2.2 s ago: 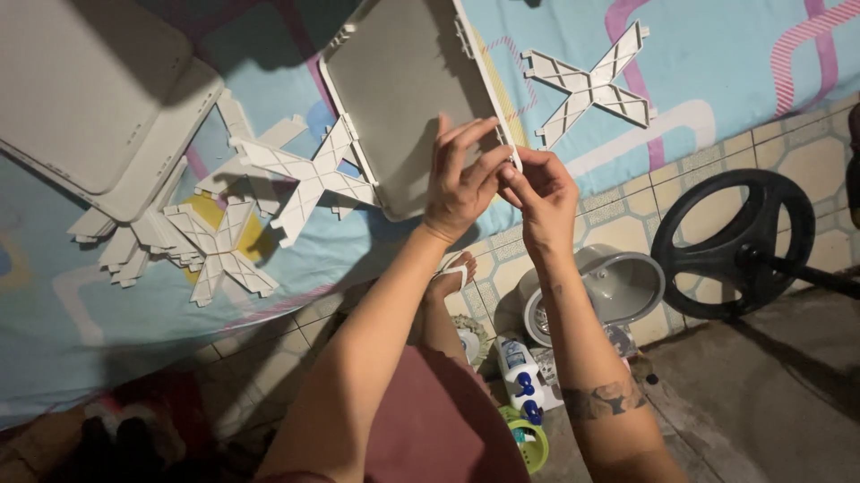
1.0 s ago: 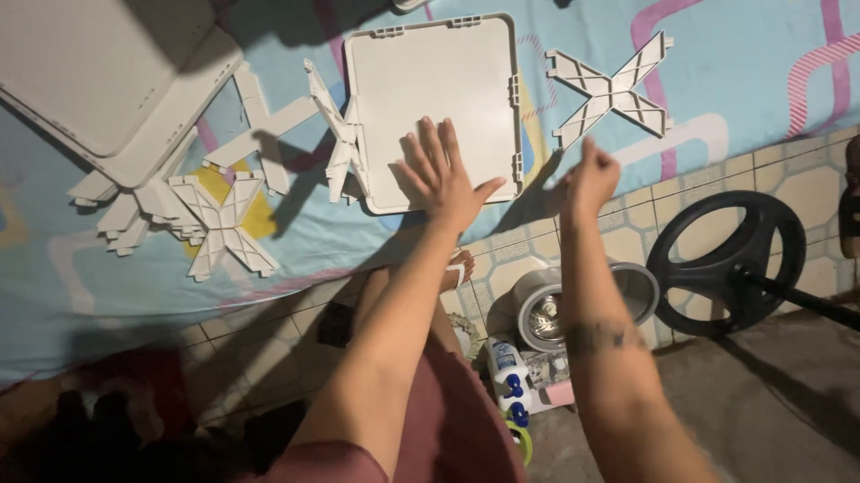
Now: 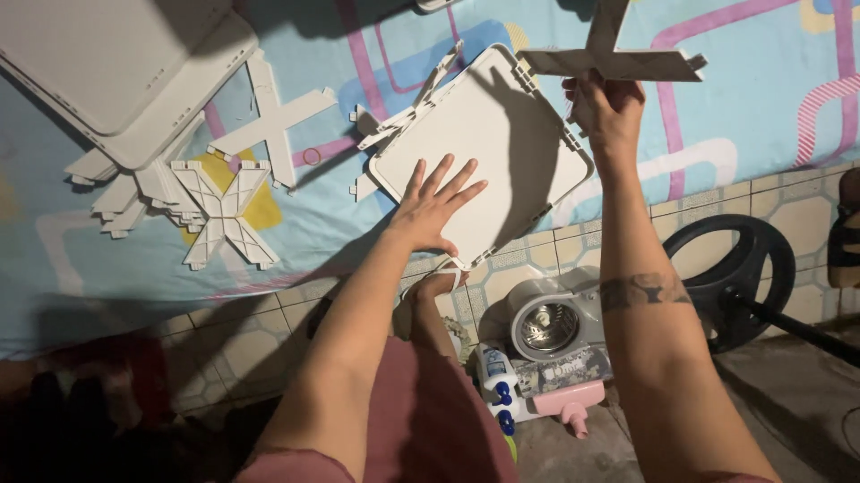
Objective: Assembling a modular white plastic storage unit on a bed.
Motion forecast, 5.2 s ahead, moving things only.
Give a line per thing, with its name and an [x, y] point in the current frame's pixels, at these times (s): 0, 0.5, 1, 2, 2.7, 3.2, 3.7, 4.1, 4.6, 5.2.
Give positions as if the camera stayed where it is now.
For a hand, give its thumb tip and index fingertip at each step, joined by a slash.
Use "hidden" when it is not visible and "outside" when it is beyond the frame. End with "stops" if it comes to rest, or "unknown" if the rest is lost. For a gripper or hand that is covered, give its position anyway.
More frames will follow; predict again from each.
white square panel with attached X brace: [481, 154] [482, 146] [479, 142] [475, 137] [471, 141] [466, 137] [461, 136] [478, 131] [523, 94] [516, 90]
white X-shaped brace: [601, 60] [603, 62] [598, 66] [584, 79] [561, 89] [558, 78] [555, 83] [579, 71] [634, 39] [637, 51]
left hand: [451, 258]/[484, 181] [503, 213]/[486, 151] [504, 210]/[489, 127] [510, 209]/[487, 118] [485, 208]/[482, 122] [497, 213]/[466, 107] [457, 187]/[466, 108] [452, 163]/[437, 135] [396, 148]/[383, 126] [487, 132]/[460, 79]
right hand: [588, 73]/[590, 66] [591, 78]/[594, 70] [585, 79]/[582, 77] [584, 92]/[567, 106] [612, 86]/[635, 70] [539, 72]/[578, 108] [540, 76]/[560, 110] [568, 67]/[591, 98] [630, 36]/[642, 58] [621, 39]/[641, 87]

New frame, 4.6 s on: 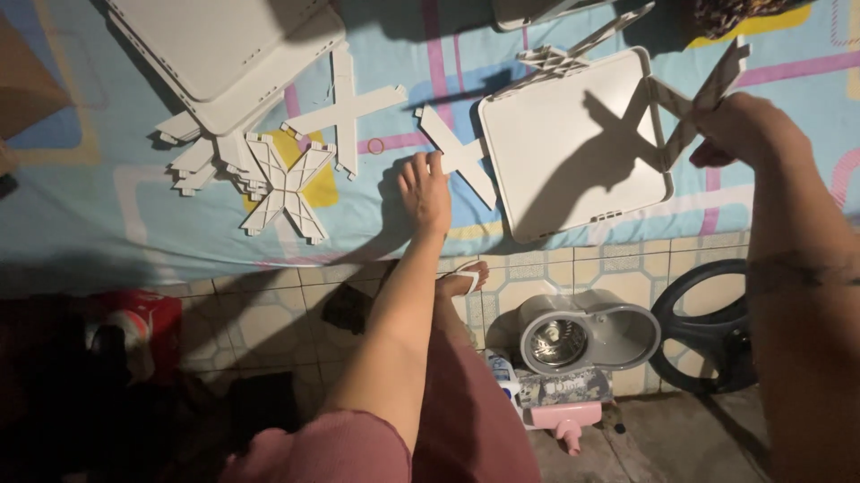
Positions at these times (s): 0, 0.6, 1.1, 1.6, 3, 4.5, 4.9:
white square panel with attached X brace: [575, 145] [573, 142] [558, 141] [572, 138] outside outside outside
white X-shaped brace: [695, 115] [696, 127] [669, 142] [684, 142] outside outside outside
left hand: [444, 176]/[436, 155] [538, 176]/[523, 125] [543, 221]/[548, 140] [494, 160]/[463, 138] outside outside outside
right hand: [689, 111]/[696, 131] [681, 112]/[691, 157] [662, 138]/[656, 171] [679, 133]/[672, 173] outside outside outside

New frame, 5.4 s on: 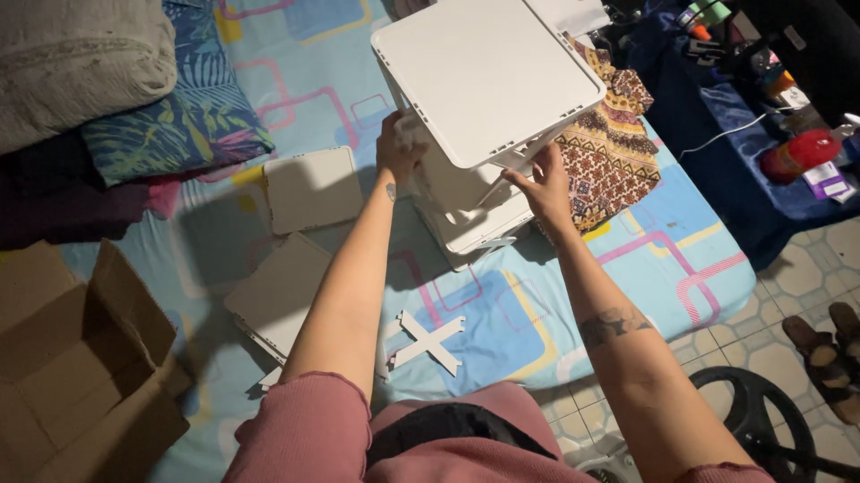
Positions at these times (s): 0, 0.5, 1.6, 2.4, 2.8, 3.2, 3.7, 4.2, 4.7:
white square panel with attached X brace: [486, 74] [490, 75] [500, 44] [348, 126] [302, 266] [353, 328] [392, 309] [382, 302] [382, 302]
white X-shaped brace: [524, 161] [526, 160] [522, 127] [359, 166] [368, 286] [411, 348] [439, 354] [416, 362] [416, 362]
stack of white square panels: [279, 295] [279, 295] [279, 295] [279, 295] [279, 295] [279, 295] [273, 324] [215, 307] [349, 305]
left hand: [426, 142]/[402, 108] [429, 144]/[405, 111] [418, 129]/[412, 114] [241, 169]/[233, 172] [292, 231]/[261, 215] [256, 351]/[232, 362] [258, 356]/[247, 380] [166, 341]/[137, 356] [304, 357]/[291, 356]
right hand: [503, 174]/[528, 146] [498, 175]/[528, 145] [512, 158]/[523, 136] [352, 159]/[371, 165] [374, 245]/[357, 267] [416, 327]/[392, 366] [446, 355]/[421, 364] [372, 401]/[368, 407] [408, 419]/[403, 426]

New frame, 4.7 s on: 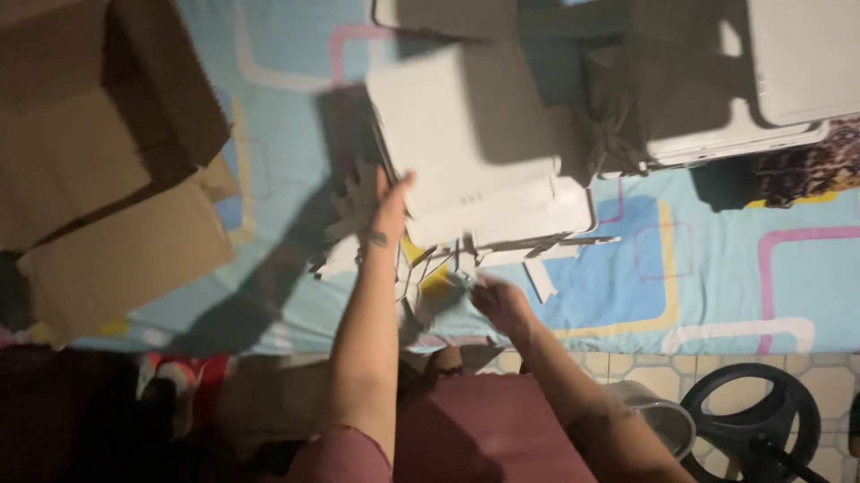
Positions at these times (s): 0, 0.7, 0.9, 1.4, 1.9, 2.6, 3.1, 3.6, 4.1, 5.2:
white square panel with attached X brace: [551, 208] [536, 213] [515, 216] [473, 210] [449, 207] [125, 158] [87, 140] [71, 141] [97, 136] [57, 127]
white X-shaped brace: [537, 247] [536, 239] [519, 234] [495, 227] [476, 231] [65, 199] [35, 125] outside [17, 98] outside
stack of white square panels: [464, 134] [501, 153] [487, 152] [453, 142] [429, 120] [2, 59] [20, 91] [32, 105] [56, 99] outside
left hand: [411, 175]/[387, 163] [480, 202]/[427, 183] [454, 186]/[417, 189] [425, 197]/[386, 190] [394, 187]/[368, 189] [27, 179]/[47, 169] [25, 180]/[13, 175] outside/[22, 105] outside/[34, 101] [9, 156]/outside
right hand: [487, 274]/[480, 277] [520, 249]/[562, 225] [506, 241]/[540, 223] [496, 242]/[512, 216] [516, 209]/[496, 209] [150, 126]/[160, 112] [108, 98]/[119, 109] [102, 97]/[117, 96] [135, 96]/[143, 108] outside

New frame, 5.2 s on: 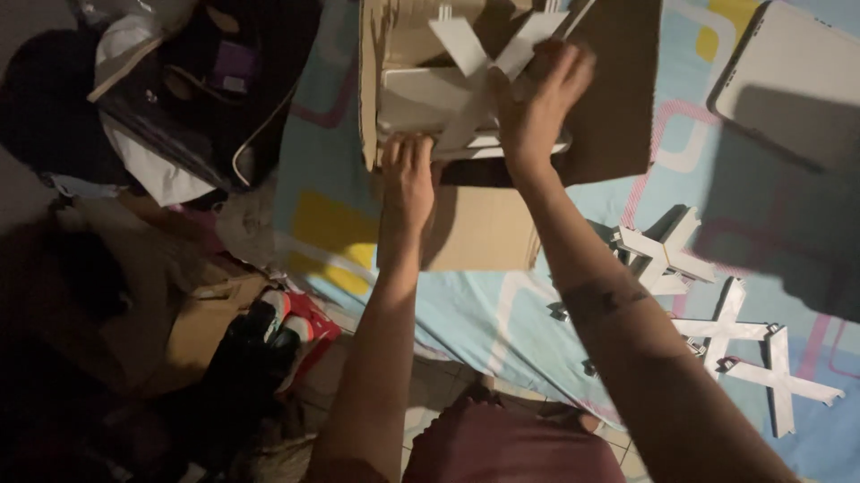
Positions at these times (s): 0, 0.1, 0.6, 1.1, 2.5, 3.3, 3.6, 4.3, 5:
white square panel with attached X brace: [464, 145] [460, 144] [477, 145] [473, 165] [469, 189] [470, 181] stops
white X-shaped brace: [493, 81] [496, 77] [498, 78] [511, 69] [470, 148] [458, 118] [463, 112] [464, 144] hidden
stack of white square panels: [443, 105] [440, 104] [445, 106] [449, 124] [461, 144] stops
bunch of white X-shaped braces: [662, 255] [662, 255] [662, 255] [662, 255] [662, 255] [662, 255] [662, 255] [662, 255] [615, 284]
white X-shaped brace: [781, 381] [781, 381] [781, 381] [781, 381] [781, 381] [781, 381] [781, 381] [781, 381] [708, 399]
left hand: [433, 157]/[429, 139] [443, 158]/[429, 139] [457, 169]/[434, 165] [462, 192]/[435, 182] [481, 166]/[473, 177] [441, 184]/[440, 184] [439, 182]/[440, 179] [560, 216]/[562, 197] [589, 304]/[590, 248]
right hand: [485, 77]/[530, 51] [478, 89]/[499, 57] [418, 120]/[426, 105] [438, 46]/[451, 29] [531, 193]/[534, 182] [541, 108]/[531, 100] [543, 102]/[535, 98] [644, 220]/[630, 211] [666, 371]/[709, 406]

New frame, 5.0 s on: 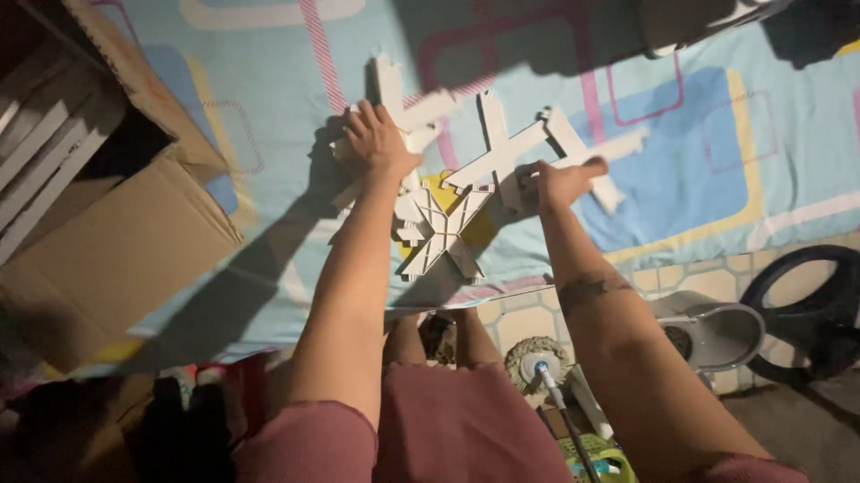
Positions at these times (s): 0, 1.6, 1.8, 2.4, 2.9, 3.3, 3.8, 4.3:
bunch of white X-shaped braces: [392, 131] [330, 133] [343, 152] [365, 158] [36, 28] [11, 63] stops
white X-shaped brace: [580, 161] [439, 196] [440, 191] hidden hidden hidden hidden hidden
white X-shaped brace: [501, 154] [430, 199] [430, 196] hidden hidden hidden hidden hidden
white ribbed X-shaped brace: [445, 233] [415, 210] [415, 208] hidden hidden hidden hidden hidden
small rubber band: hidden [510, 152] [510, 152] [510, 152] [510, 152] [510, 152] [549, 133] [403, 116]
left hand: [417, 158]/[373, 105] [349, 157]/[330, 147] [354, 178]/[340, 171] [390, 206]/[353, 149] [73, 41]/[81, 42] outside [449, 257]/[446, 255] [378, 97]/[384, 79]
right hand: [536, 162]/[594, 163] [437, 197]/[445, 175] [442, 192]/[451, 172] [441, 141]/[408, 125] [89, 8]/[92, 12] [368, 81]/[359, 62] [537, 144]/[536, 135] [412, 121]/[411, 115]

